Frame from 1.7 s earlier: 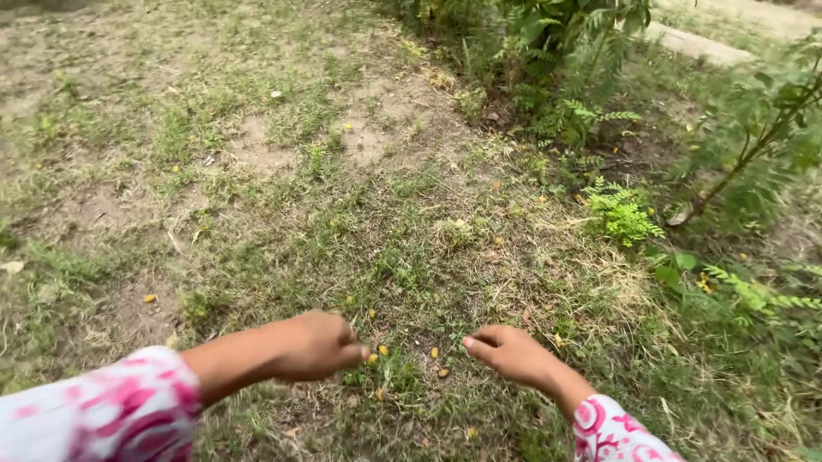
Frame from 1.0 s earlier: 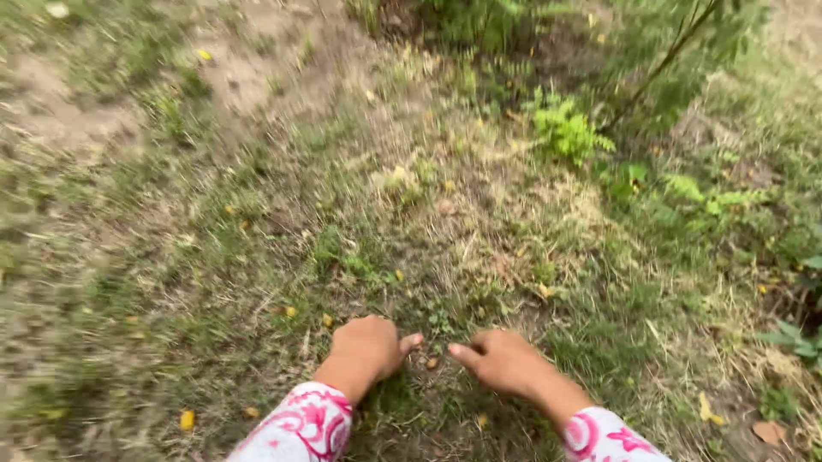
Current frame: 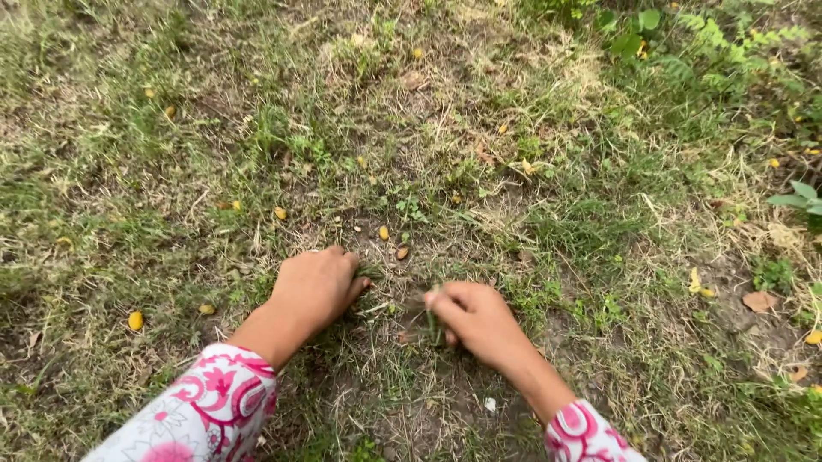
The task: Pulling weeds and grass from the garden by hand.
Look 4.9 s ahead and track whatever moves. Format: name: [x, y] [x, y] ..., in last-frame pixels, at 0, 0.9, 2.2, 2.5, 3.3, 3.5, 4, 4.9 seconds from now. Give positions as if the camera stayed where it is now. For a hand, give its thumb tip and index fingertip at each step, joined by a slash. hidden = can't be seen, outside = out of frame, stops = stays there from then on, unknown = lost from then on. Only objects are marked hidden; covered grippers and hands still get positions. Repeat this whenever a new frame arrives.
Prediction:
bunch of grass and weeds: [367, 272] [250, 258] [198, 261] [284, 240] [427, 277] [416, 281] [413, 219] hidden
left hand: [371, 288]/[341, 277] [257, 259]/[263, 271] [198, 272]/[222, 257] [294, 241]/[294, 223] [437, 281]/[426, 283] [428, 288]/[417, 290] [421, 233]/[406, 234] [342, 188]/[324, 170]
right hand: [429, 295]/[435, 317] [373, 280]/[376, 289] [422, 229]/[413, 216] [487, 216]/[478, 204] [503, 277]/[522, 275] [508, 276]/[516, 274] [506, 250]/[503, 261] [481, 201]/[498, 186]

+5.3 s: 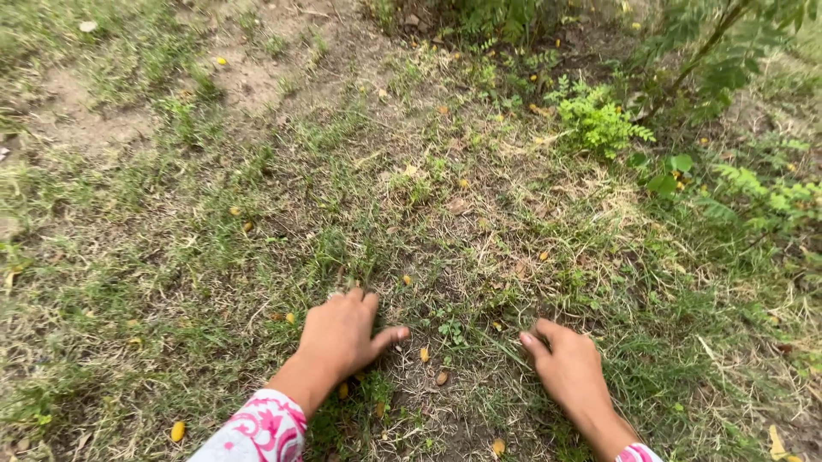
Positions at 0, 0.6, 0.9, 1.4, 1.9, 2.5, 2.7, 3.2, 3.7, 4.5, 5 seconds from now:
bunch of grass and weeds: hidden hidden hidden [482, 334] [595, 335] [628, 344] [622, 351] [620, 354] [633, 355] [604, 355] [641, 378]
left hand: [404, 333]/[364, 309] [391, 348]/[377, 356] [438, 369]/[417, 373] [511, 359]/[479, 344] [588, 316]/[556, 321] [635, 345]/[587, 336] [614, 356]/[581, 345] [613, 347]/[582, 347] [613, 344]/[584, 350] [597, 367]/[579, 378] [635, 382]/[615, 335]
right hand: [525, 336]/[529, 344] [466, 391]/[477, 387] [580, 385]/[598, 367] [626, 355]/[652, 377] [609, 344]/[613, 350] [661, 350]/[662, 385] [632, 357]/[676, 397] [641, 364]/[645, 383] [676, 387]/[665, 411] [634, 373]/[645, 389] [658, 391]/[645, 393]

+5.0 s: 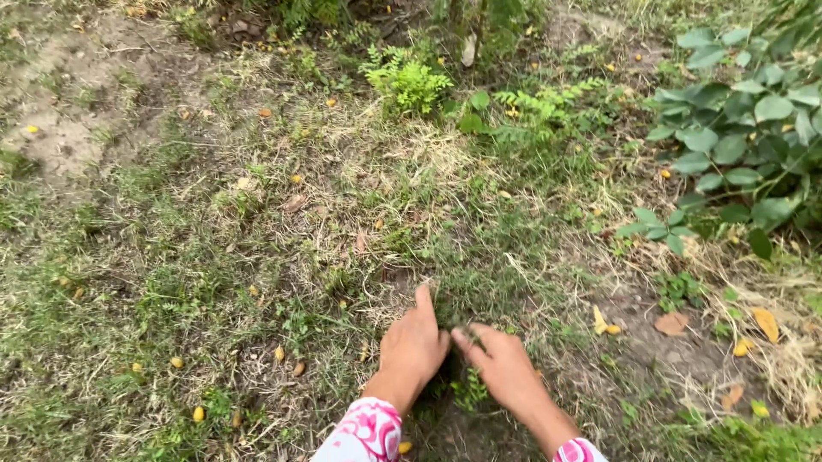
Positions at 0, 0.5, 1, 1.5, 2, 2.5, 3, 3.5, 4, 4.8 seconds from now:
bunch of grass and weeds: [450, 327] [463, 305] [460, 302] [445, 298] [426, 310] [432, 299] [413, 292] [473, 262] [456, 260] [464, 273]
left hand: [442, 333]/[423, 298] [459, 321]/[450, 291] [449, 292]/[443, 298] [442, 313]/[439, 328] [421, 309]/[414, 322] [436, 296]/[425, 316] [418, 298]/[413, 300] [452, 320]/[440, 256] [444, 302]/[436, 253] [445, 303]/[437, 260]
right hand: [460, 335]/[463, 338] [473, 339]/[472, 280] [470, 306]/[472, 298] [471, 308]/[463, 301] [444, 330]/[443, 306] [434, 306]/[421, 325] [544, 349]/[530, 375] [501, 274]/[504, 265] [456, 286]/[461, 254] [473, 271]/[475, 264]

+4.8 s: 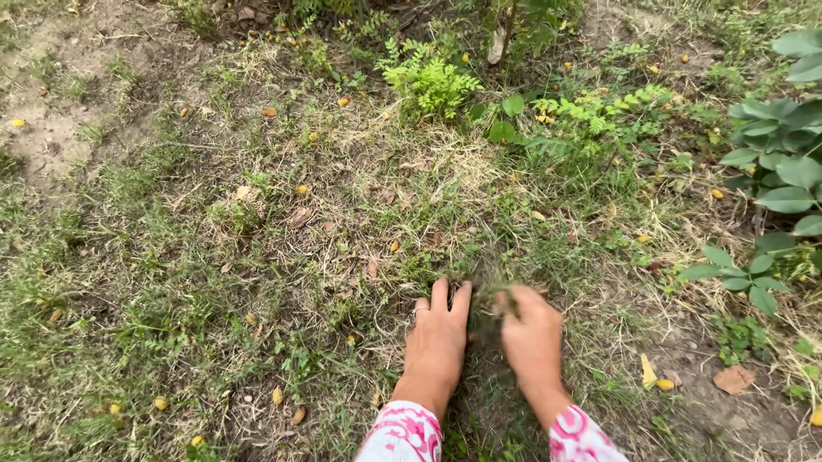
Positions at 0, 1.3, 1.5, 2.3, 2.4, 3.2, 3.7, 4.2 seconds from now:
bunch of grass and weeds: [495, 302] [552, 300] [552, 294] [488, 266] [469, 277] [416, 390] [462, 334] [449, 311]
left hand: [472, 338]/[465, 286] [549, 313]/[554, 286] [550, 297]/[543, 293] [464, 263]/[467, 283] [448, 261]/[454, 283] [382, 383]/[403, 407] [407, 281]/[427, 294] [447, 310]/[437, 305]
right hand: [506, 301]/[507, 292] [567, 376]/[578, 358] [564, 374]/[575, 356] [560, 376]/[577, 358] [561, 376]/[576, 360] [563, 370]/[576, 356] [493, 298]/[472, 294] [463, 313]/[461, 298]

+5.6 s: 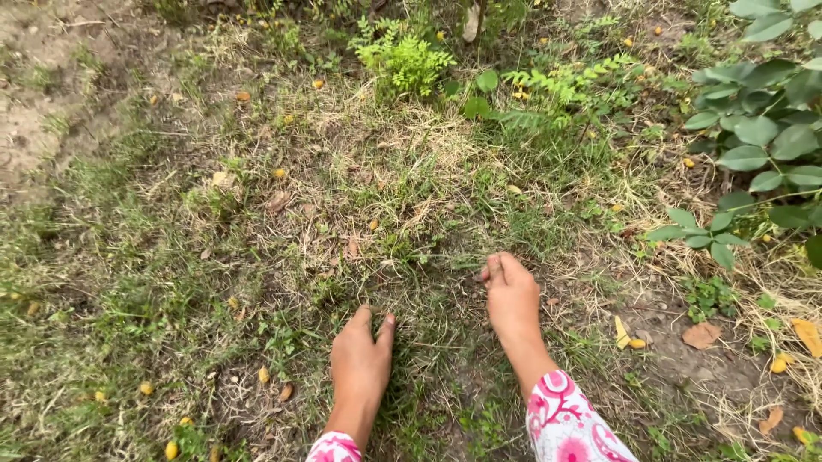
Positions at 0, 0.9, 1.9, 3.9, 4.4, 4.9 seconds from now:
bunch of grass and weeds: [485, 264] [635, 318] [528, 310] outside hidden hidden
right hand: [491, 257]/[482, 273] [629, 337]/[615, 332] [531, 304]/[537, 337] outside unknown

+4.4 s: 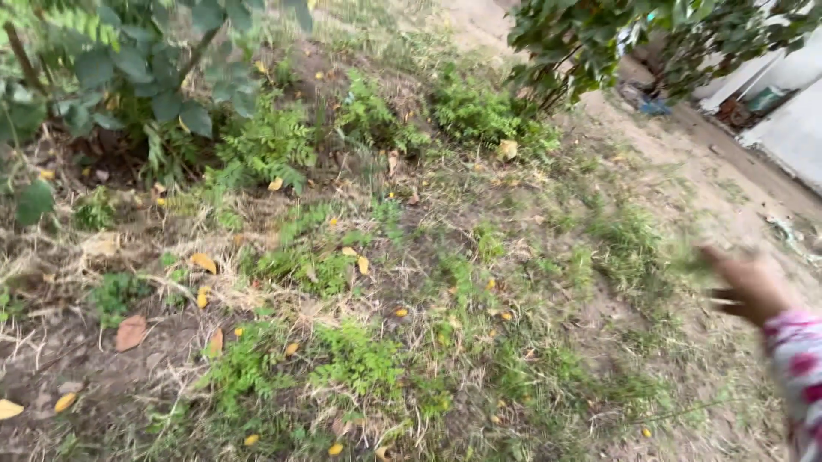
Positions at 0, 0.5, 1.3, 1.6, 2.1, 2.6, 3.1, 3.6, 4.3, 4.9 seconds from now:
right hand: [711, 249]/[711, 251] [162, 270]/[163, 270] unknown

